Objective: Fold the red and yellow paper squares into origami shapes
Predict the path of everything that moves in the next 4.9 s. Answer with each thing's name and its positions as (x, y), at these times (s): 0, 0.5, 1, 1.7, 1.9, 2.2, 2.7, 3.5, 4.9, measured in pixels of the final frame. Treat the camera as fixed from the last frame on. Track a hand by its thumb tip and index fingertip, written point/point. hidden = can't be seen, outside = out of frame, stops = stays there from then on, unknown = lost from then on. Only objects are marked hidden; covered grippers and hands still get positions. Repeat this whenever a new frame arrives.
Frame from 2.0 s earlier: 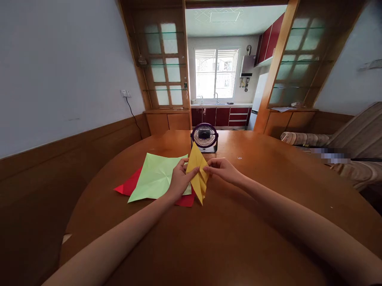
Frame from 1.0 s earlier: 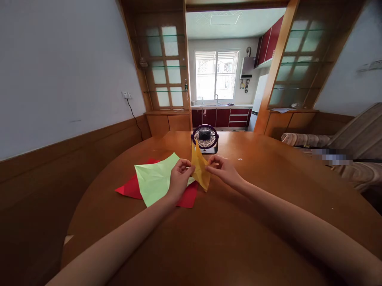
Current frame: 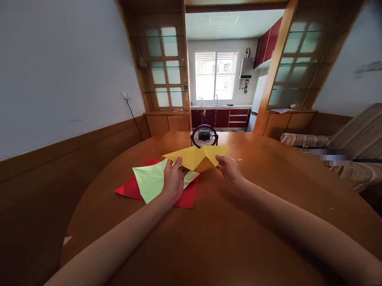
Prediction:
yellow paper square: (197, 157) (208, 159) (215, 168) (204, 160) (200, 163) (174, 160) (164, 184) (170, 185) (164, 183)
left hand: (183, 156)/(180, 157) (196, 167)/(188, 158) (198, 161)/(204, 170) (190, 158)/(188, 153) (183, 150)/(179, 149) (161, 154)/(155, 153) (177, 181)/(176, 173) (163, 172)/(158, 165) unknown
right hand: (216, 156)/(216, 159) (217, 156)/(215, 154) (221, 151)/(223, 149) (223, 157)/(218, 152) (220, 156)/(218, 150) (191, 164)/(196, 151) (184, 178)/(183, 156) (168, 192)/(177, 173) unknown

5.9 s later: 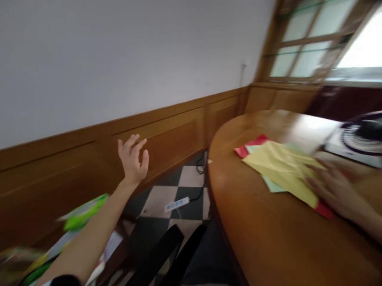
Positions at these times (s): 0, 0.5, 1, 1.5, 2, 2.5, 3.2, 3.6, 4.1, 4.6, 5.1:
yellow paper square: (285, 168) (283, 164) (271, 164) (313, 179) (317, 196) (337, 199) (366, 208) (366, 209) (369, 202) (369, 204) (373, 202)
left hand: (147, 154)/(146, 143) (322, 166)/(320, 164) (321, 183)/(323, 170) (377, 193)/(379, 195) (335, 194)/(331, 181) (339, 203)/(340, 187) (351, 226)/(369, 217) (351, 226)/(364, 219) (355, 217)/(355, 221) (331, 205)/(335, 211) (341, 201)/(323, 201)
right hand: (314, 179)/(305, 171) (373, 220)/(364, 200) outside/(379, 214) outside outside/(380, 228) outside/(381, 233) outside outside outside outside outside

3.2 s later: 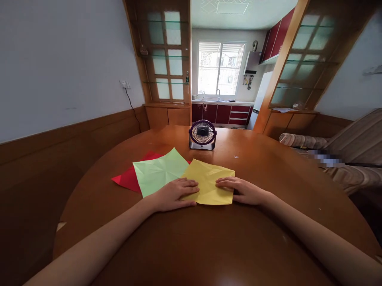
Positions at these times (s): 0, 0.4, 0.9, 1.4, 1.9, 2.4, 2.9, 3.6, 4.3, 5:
yellow paper square: (206, 184) (207, 183) (206, 179) (207, 180) (207, 178) (211, 175) (209, 173) (207, 176) (211, 177) (210, 177)
left hand: (196, 206)/(204, 191) (196, 206)/(203, 194) (195, 198)/(200, 199) (187, 197)/(191, 200) (190, 190)/(185, 196) (191, 186)/(188, 186) (190, 181)/(187, 177) (191, 183)/(192, 173) (212, 176)/(210, 172) (212, 177)/(209, 167)
right hand: (228, 197)/(215, 187) (230, 191)/(219, 185) (229, 189)/(222, 187) (233, 195)/(224, 185) (233, 187)/(230, 190) (234, 179)/(237, 186) (229, 173)/(229, 177) (226, 174)/(224, 172) (226, 175)/(223, 175) (212, 179)/(212, 169)

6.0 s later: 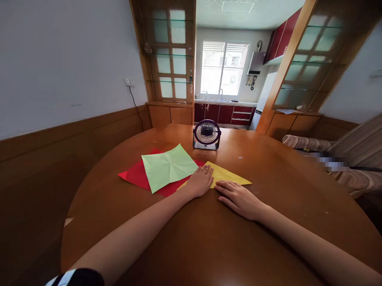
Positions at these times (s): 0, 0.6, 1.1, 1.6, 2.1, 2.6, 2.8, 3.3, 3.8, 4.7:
yellow paper square: (214, 176) (214, 177) (212, 176) (212, 177) (215, 177) (213, 175) (216, 175) (220, 191) (216, 195) (217, 181)
left hand: (213, 177)/(212, 169) (213, 177)/(213, 169) (222, 185)/(227, 179) (232, 200)/(232, 185) (205, 186)/(207, 188) (198, 187)/(199, 170) (196, 184)/(203, 168) (196, 177)/(201, 181) (194, 196)/(205, 193) (199, 184)/(197, 188)
right hand: (220, 199)/(213, 188) (242, 190)/(236, 188) (251, 186)/(248, 188) (251, 186)/(248, 189) (249, 185)/(248, 188) (232, 176)/(231, 166) (233, 174)/(232, 165) (246, 179)/(234, 186) (236, 193)/(226, 187) (242, 189)/(235, 193)

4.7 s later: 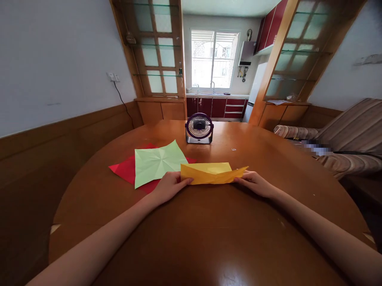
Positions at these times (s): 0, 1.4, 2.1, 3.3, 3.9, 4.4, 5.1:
left hand: (193, 179)/(192, 182) (213, 179)/(209, 167) (206, 182)/(199, 167) (196, 182)/(192, 169) (197, 181)/(194, 169) (209, 179)/(206, 167) (191, 185)/(192, 169)
right hand: (236, 180)/(229, 184) (224, 176)/(220, 166) (211, 182)/(211, 166) (205, 180)/(206, 167) (221, 176)/(219, 165) (221, 176)/(220, 165) (224, 182)/(224, 163)

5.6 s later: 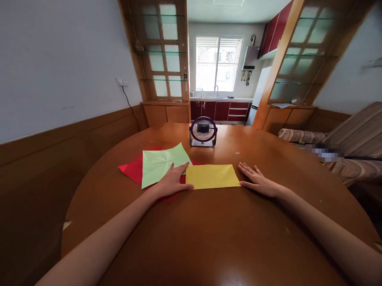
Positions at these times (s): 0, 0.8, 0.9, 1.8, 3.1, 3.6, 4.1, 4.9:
left hand: (193, 184)/(191, 163) (191, 167)/(191, 168) (194, 168)/(194, 169) (199, 187)/(212, 182) (199, 181)/(203, 176) (208, 175)/(210, 169) (201, 207)/(208, 189) (203, 194)/(203, 198)
right hand: (239, 183)/(237, 164) (229, 171)/(227, 154) (227, 166)/(223, 159) (241, 157)/(238, 156) (233, 188)/(218, 186) (231, 191)/(221, 189) (234, 189)/(226, 190) (229, 189)/(228, 195)

